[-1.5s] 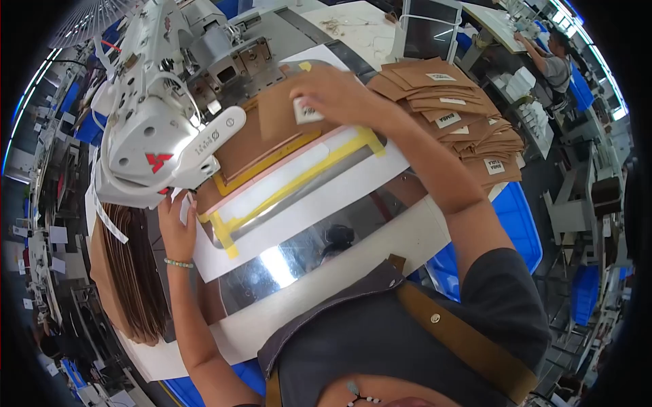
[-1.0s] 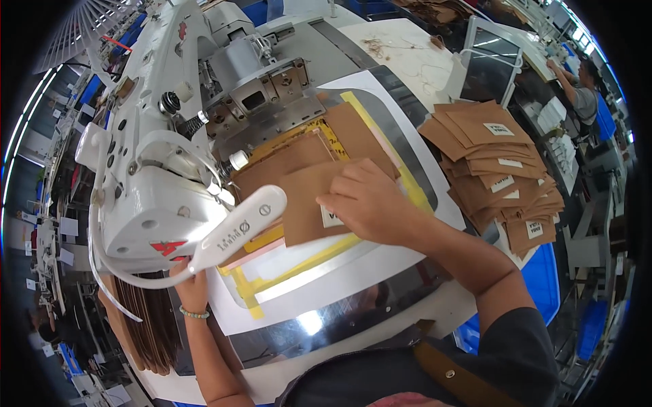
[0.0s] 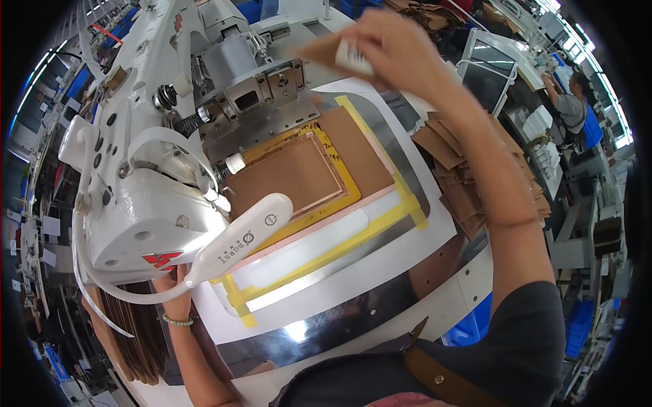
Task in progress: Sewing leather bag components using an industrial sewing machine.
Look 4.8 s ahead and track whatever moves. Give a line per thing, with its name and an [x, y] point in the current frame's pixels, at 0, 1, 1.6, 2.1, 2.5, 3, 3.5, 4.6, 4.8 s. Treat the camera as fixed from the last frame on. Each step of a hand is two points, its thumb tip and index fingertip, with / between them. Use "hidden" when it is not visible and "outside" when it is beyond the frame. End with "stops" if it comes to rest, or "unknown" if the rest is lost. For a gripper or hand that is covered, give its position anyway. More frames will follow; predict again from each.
small brown pocket piece with white label: [341, 55] hidden [342, 52] [397, 71] [388, 89] [414, 80] [416, 38] [264, 183] [266, 182]
left hand: [184, 264]/[174, 254] [191, 269]/[185, 263] [193, 269]/[184, 255] [190, 260]/[181, 248] [192, 253]/[182, 240] [191, 266]/[184, 252] [194, 263]/[186, 247] [210, 221]/[212, 210] [219, 217]/[225, 195]
right hand: [352, 41]/[346, 35] outside [341, 50]/[338, 51] [389, 63]/[384, 60] [393, 80]/[388, 76] [407, 77]/[405, 74] [411, 29]/[411, 26] [275, 182]/[260, 181] [278, 183]/[263, 181]

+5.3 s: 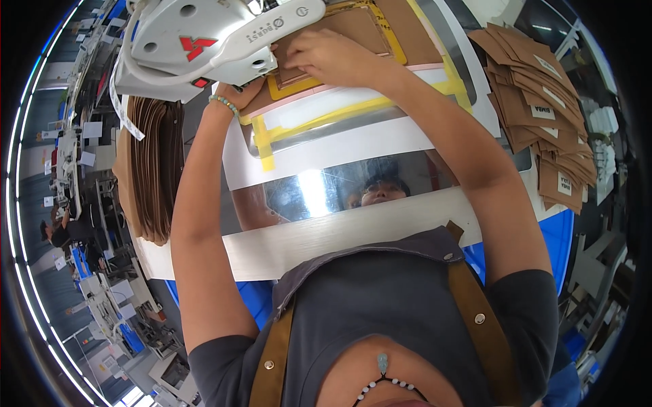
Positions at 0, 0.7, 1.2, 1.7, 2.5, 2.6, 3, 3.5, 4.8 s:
small brown pocket piece with white label: [331, 43] [336, 37] [331, 36] [338, 33] [334, 75] [334, 80] [339, 93] [341, 90] [320, 96]
large brown bag panel: [331, 46] [331, 46] [331, 46] [331, 46] [332, 78] [331, 83] [333, 97] [340, 93] [315, 99]
yellow-framed sewing template on white sheet: [344, 79] [344, 79] [344, 79] [344, 79] [345, 118] [346, 122] [344, 138] [351, 136] [333, 143]
left hand: [267, 67]/[277, 47] [258, 68]/[263, 51] [256, 54]/[260, 40] [251, 44]/[264, 35] [239, 95]/[240, 88] [235, 103]/[238, 95] [264, 118]/[269, 105] [306, 117]/[308, 92] [290, 118]/[290, 94]
right hand: [306, 65]/[289, 64] [310, 69]/[288, 75] [306, 65]/[284, 72] [310, 61]/[291, 72] [311, 68]/[295, 76] [311, 71]/[296, 80] [320, 82]/[306, 88] [407, 80]/[385, 63] [379, 80]/[365, 68]

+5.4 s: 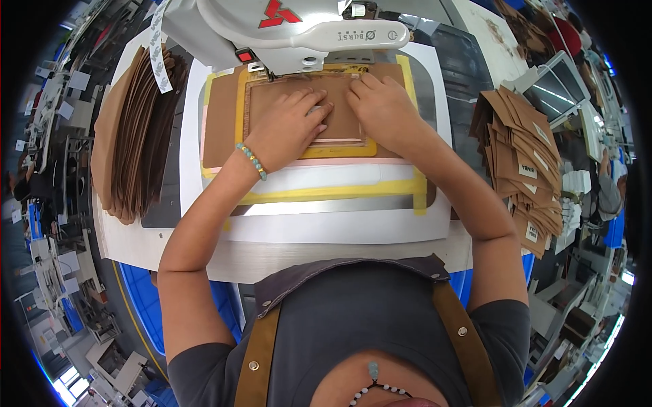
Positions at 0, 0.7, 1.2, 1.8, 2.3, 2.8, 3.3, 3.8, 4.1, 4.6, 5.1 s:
small brown pocket piece with white label: [304, 107] [262, 109] [259, 114] [260, 111] [260, 108] [260, 95] [270, 78] stops
large brown bag panel: [304, 112] [268, 113] [267, 116] [267, 113] [269, 111] [271, 99] [275, 84] [276, 79] [273, 83] [281, 80] [335, 70]
yellow-framed sewing template on white sheet: [311, 160] [283, 160] [279, 162] [279, 160] [279, 157] [278, 139] [280, 110] [281, 98] [278, 105] [286, 105] [343, 102]
left hand: [318, 126]/[329, 106] [298, 122]/[308, 103] [277, 153]/[289, 128] [280, 152]/[299, 129] [281, 166]/[301, 129] [283, 147]/[302, 114] [290, 118]/[300, 91] [258, 90]/[258, 73] [185, 95]/[184, 81] [199, 96]/[192, 80] [249, 82]/[242, 64]
right hand: [362, 112]/[352, 96] [325, 119]/[328, 107] [347, 143]/[333, 128] [320, 127]/[313, 103] [344, 101]/[341, 85] [366, 83]/[361, 77] [368, 82]/[363, 76] [363, 81]/[361, 76] [364, 84]/[359, 75] [393, 92]/[389, 87] [414, 66]/[413, 60]

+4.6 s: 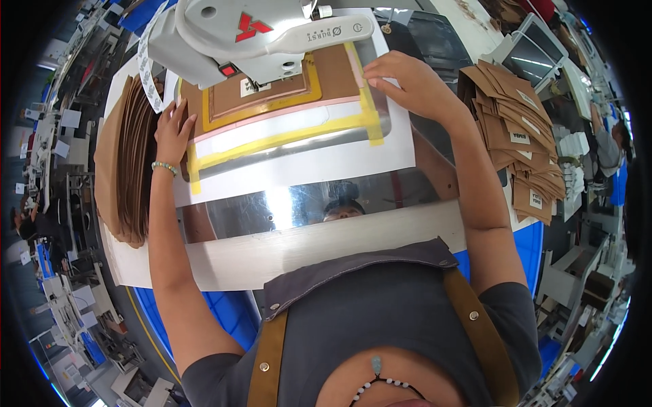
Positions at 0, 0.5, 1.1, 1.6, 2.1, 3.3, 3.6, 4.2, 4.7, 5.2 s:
small brown pocket piece with white label: [257, 88] [257, 88] [338, 59] [140, 190] [199, 310] [199, 313] hidden hidden hidden hidden
large brown bag panel: [267, 90] [317, 72] [339, 63] [134, 222] [187, 326] [179, 298] stops
yellow-framed sewing template on white sheet: [275, 112] [329, 101] [348, 98] [329, 101] [316, 100] [338, 99] [339, 103] [343, 98] stops
left hand: [191, 116]/[183, 102] [237, 95]/[228, 80] [253, 81]/[246, 79] [98, 222]/[89, 212] [197, 343]/[187, 341] [134, 297]/[126, 297] [225, 162]/[224, 144] [309, 121]/[307, 101] [298, 115]/[299, 104] [297, 134]/[280, 103]
right hand: [374, 84]/[369, 79] [390, 56]/[388, 50] [344, 116]/[343, 109] [349, 109]/[349, 103] [346, 105]/[343, 98] [345, 114]/[346, 105] [340, 111]/[344, 109] [342, 107]/[341, 104] [340, 96]/[335, 88] [319, 79]/[320, 78]

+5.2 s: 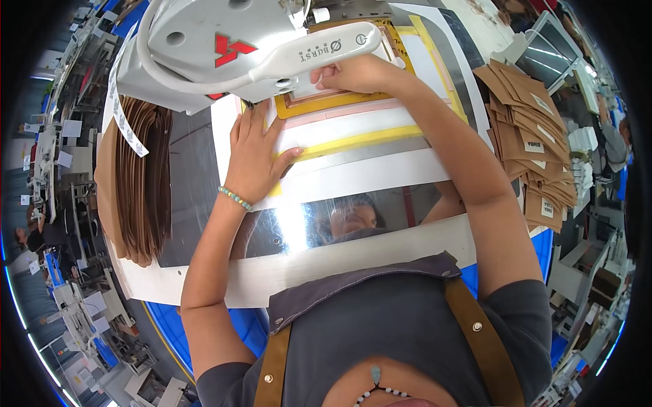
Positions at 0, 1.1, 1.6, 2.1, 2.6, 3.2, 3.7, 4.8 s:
left hand: [301, 149]/[281, 114] [293, 136]/[279, 109] [295, 135]/[279, 108] [296, 133]/[280, 104] [297, 133]/[283, 105] [295, 134]/[281, 108] [298, 134]/[285, 107] [110, 155]/[110, 156]
right hand: [322, 87]/[323, 85] [399, 74]/[400, 74] [402, 74]/[400, 76] [402, 59]/[403, 65] [408, 66]/[377, 59] [388, 72]/[374, 73] [381, 70]/[360, 72] [406, 64]/[385, 55]

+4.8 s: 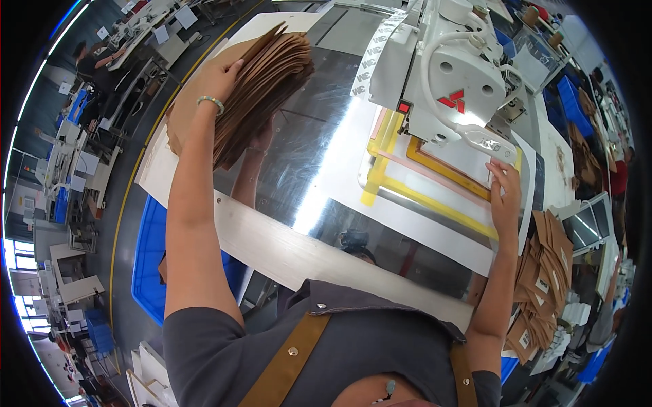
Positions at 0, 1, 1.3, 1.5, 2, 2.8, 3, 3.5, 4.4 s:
large brown bag panel: [219, 76] [328, 125] [340, 127] [372, 130] [462, 159] [465, 160] [462, 158] stops
left hand: [244, 63]/[241, 63] [258, 161]/[260, 155] [258, 150]/[263, 144] [287, 139]/[295, 131] [377, 149]/[393, 142] [376, 162]/[390, 148] [376, 162]/[391, 150] [378, 152]/[388, 135] [377, 162]/[389, 147]
right hand: [498, 181]/[491, 166] [385, 171]/[382, 163] [397, 176]/[398, 174] [431, 191]/[430, 186] [507, 225]/[506, 217] [495, 229]/[502, 212] stops

